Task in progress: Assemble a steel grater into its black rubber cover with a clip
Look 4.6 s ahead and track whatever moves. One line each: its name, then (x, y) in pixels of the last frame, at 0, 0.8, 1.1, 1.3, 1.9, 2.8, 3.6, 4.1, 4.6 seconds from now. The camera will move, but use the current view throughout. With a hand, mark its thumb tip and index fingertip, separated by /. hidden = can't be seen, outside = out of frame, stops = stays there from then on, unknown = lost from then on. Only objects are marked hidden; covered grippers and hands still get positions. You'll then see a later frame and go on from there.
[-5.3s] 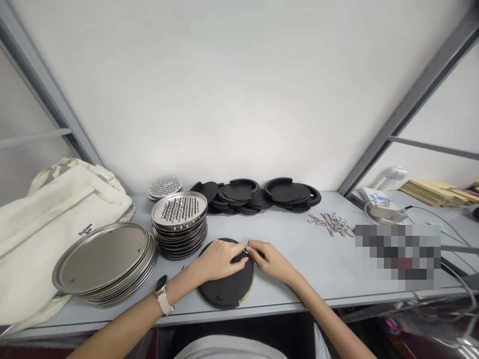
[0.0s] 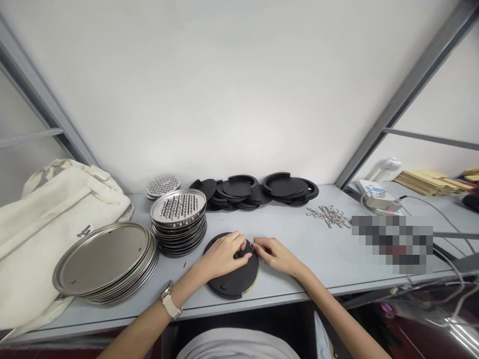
right hand: (254, 245)/(264, 255) (253, 246)/(262, 257) (254, 245)/(260, 257) (253, 244)/(259, 256) (252, 244)/(255, 256) (252, 245)/(251, 255) (255, 245)/(258, 257) stops

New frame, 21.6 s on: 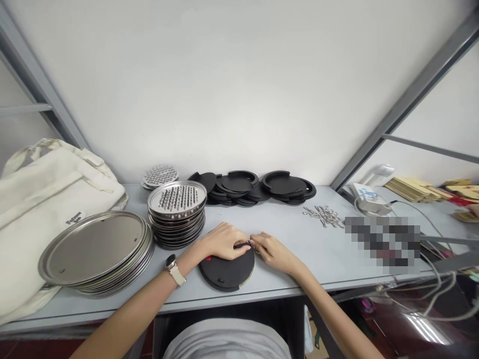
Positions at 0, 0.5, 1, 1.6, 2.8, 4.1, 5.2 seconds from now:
left hand: (247, 247)/(236, 249) (247, 247)/(235, 248) (248, 246)/(251, 239) (248, 246)/(248, 241) (247, 247)/(247, 240) (247, 247)/(244, 246) (245, 248)/(241, 248)

